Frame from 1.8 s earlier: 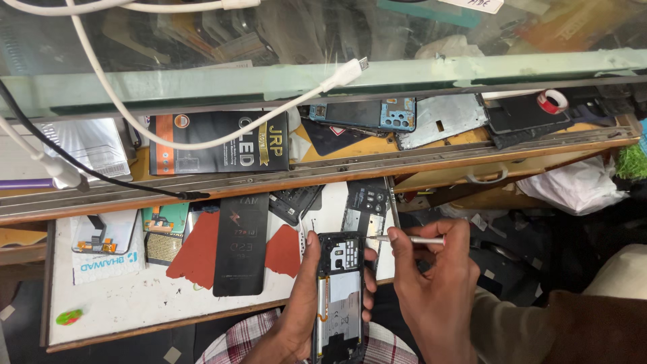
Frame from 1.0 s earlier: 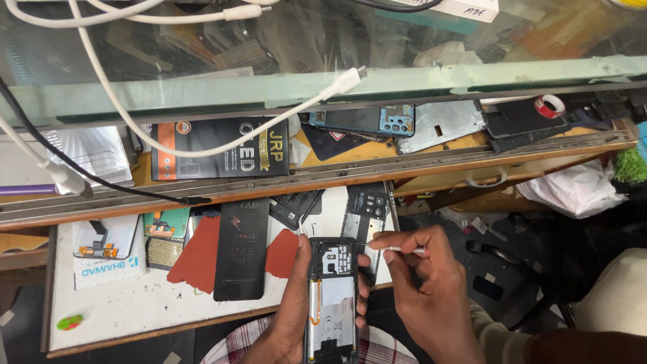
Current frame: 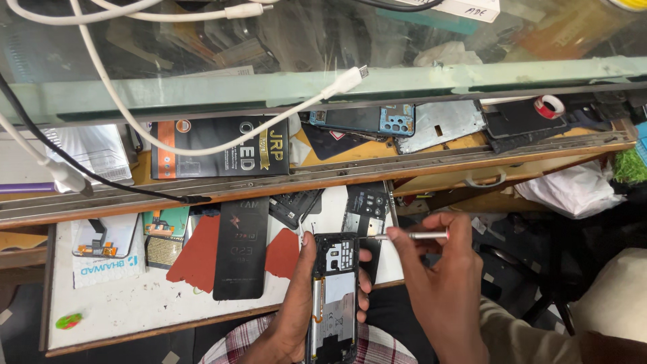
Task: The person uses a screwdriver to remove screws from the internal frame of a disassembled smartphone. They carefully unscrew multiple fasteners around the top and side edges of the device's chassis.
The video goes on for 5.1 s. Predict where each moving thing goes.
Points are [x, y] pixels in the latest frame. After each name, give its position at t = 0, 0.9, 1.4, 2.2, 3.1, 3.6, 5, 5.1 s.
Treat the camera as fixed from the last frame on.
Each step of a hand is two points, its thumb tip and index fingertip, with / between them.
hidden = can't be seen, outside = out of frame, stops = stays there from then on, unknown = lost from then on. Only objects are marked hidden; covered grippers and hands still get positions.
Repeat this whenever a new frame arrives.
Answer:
small silver screwdriver with red cap: [404, 236] [406, 241] [406, 250] [406, 255] [388, 244] [381, 245] [393, 245] [392, 245]
right hand: [398, 236]/[426, 230] [395, 244]/[422, 233] [396, 252]/[422, 241] [387, 248]/[414, 248] [373, 247]/[390, 241] [367, 252]/[385, 238] [387, 249]/[408, 233] [394, 259]/[406, 233]

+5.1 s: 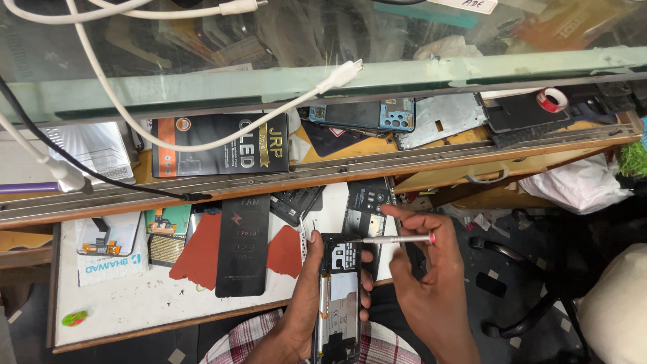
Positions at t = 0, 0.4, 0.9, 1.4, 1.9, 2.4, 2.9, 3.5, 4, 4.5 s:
opened black smartphone: [339, 300] [338, 299] [343, 303] [349, 306] [350, 306] [351, 306] [352, 309] [346, 308] stops
left hand: [309, 232]/[371, 259] [311, 233]/[368, 261] [316, 237]/[374, 265] [319, 241]/[383, 267] [321, 242]/[385, 265] [325, 242]/[376, 265] [327, 243]/[381, 272] [321, 241]/[374, 270] stops
right hand: [394, 254]/[406, 228] [400, 238]/[413, 232] [391, 241]/[404, 233] [389, 245]/[409, 244] [388, 243]/[410, 244] [379, 238]/[400, 241] [382, 242]/[403, 237] [378, 249]/[393, 238] [383, 239]/[401, 230] [381, 251]/[402, 232]

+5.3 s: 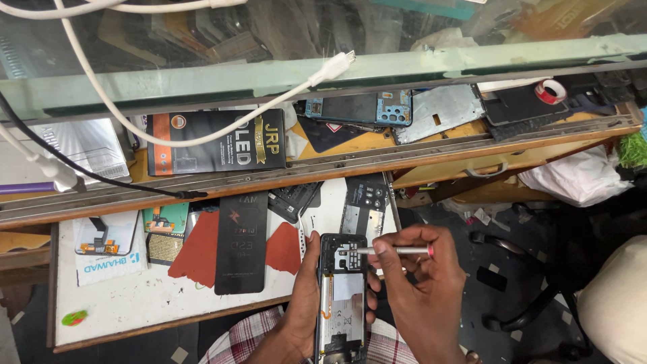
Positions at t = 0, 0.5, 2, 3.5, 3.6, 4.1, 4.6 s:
small silver screwdriver with red cap: [389, 251] [391, 249] [379, 236] [382, 239] [381, 240] [380, 240] [379, 232]
left hand: [309, 235]/[373, 261] [313, 235]/[377, 260] [313, 232]/[369, 264] [320, 234]/[379, 258] stops
right hand: [382, 248]/[401, 239] [384, 246]/[403, 238] [367, 234]/[389, 223] [381, 238]/[396, 232] [377, 238]/[393, 231] [373, 240]/[389, 233] [358, 234]/[376, 224]

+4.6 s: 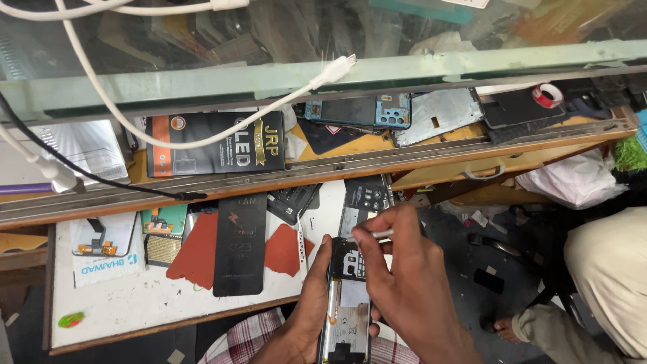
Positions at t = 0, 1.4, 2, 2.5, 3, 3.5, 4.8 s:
small silver screwdriver with red cap: [380, 235] [369, 236] [381, 240] [383, 251] [382, 249] [375, 243] [393, 248]
right hand: [359, 237]/[377, 227] [375, 251]/[374, 213] [378, 246]/[391, 224] [379, 250]/[393, 234] [373, 244]/[391, 230] [361, 244]/[381, 234] [386, 242]/[405, 237]

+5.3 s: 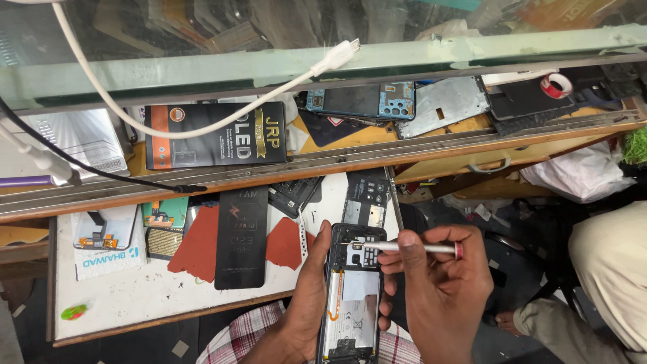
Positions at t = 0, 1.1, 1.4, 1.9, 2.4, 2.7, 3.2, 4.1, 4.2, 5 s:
opened black smartphone: [352, 295] [350, 293] [341, 292] [338, 294] [337, 296] [340, 297] [344, 297] [350, 295] [350, 296] [345, 294]
small silver screwdriver with red cap: [406, 247] [391, 251] [383, 235] [379, 236] [380, 234] [382, 241] [415, 248] [396, 263] [394, 263] [377, 253]
left hand: [321, 224]/[387, 263] [323, 227]/[373, 251] [320, 220]/[370, 257] [320, 223]/[370, 261] [319, 227]/[372, 265] [320, 227]/[373, 264] [323, 224]/[383, 263] [324, 223]/[383, 262] [324, 223]/[383, 259] [316, 225]/[371, 250]
right hand: [409, 234]/[423, 237] [375, 248]/[399, 246] [377, 247]/[399, 232] [371, 249]/[397, 234] [369, 243]/[400, 225] [376, 253]/[393, 239] [416, 246]/[438, 237] [394, 255]/[413, 253] [390, 255]/[411, 252] [362, 258]/[380, 252]

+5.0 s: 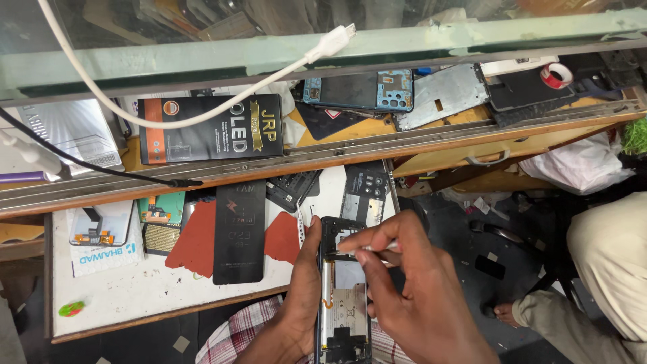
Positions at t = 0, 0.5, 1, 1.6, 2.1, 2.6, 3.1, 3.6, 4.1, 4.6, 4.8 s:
opened black smartphone: [343, 291] [336, 288] [335, 290] [337, 290] [334, 288] [364, 267] [376, 228] [375, 232] [406, 234] [400, 227] [399, 228]
small silver screwdriver with red cap: [374, 250] [366, 240] [367, 240] [371, 244] [450, 250] [397, 270] hidden hidden hidden hidden hidden
left hand: [313, 222]/[369, 246] [305, 216]/[363, 246] [306, 218]/[362, 251] [307, 219]/[364, 252] [297, 217]/[371, 244] [325, 206]/[371, 219] [332, 186]/[364, 182] [334, 187]/[364, 185] [327, 183]/[368, 184] [335, 190]/[371, 178] [332, 191]/[357, 172]
right hand: [359, 254]/[377, 248] [357, 250]/[378, 224] [368, 251]/[377, 221] [370, 245]/[382, 229] [448, 218]/[442, 213] [368, 274]/[375, 251] [393, 261]/[379, 215] [388, 264]/[368, 220] [405, 253]/[406, 212] [403, 253]/[405, 216] [403, 256]/[403, 218]

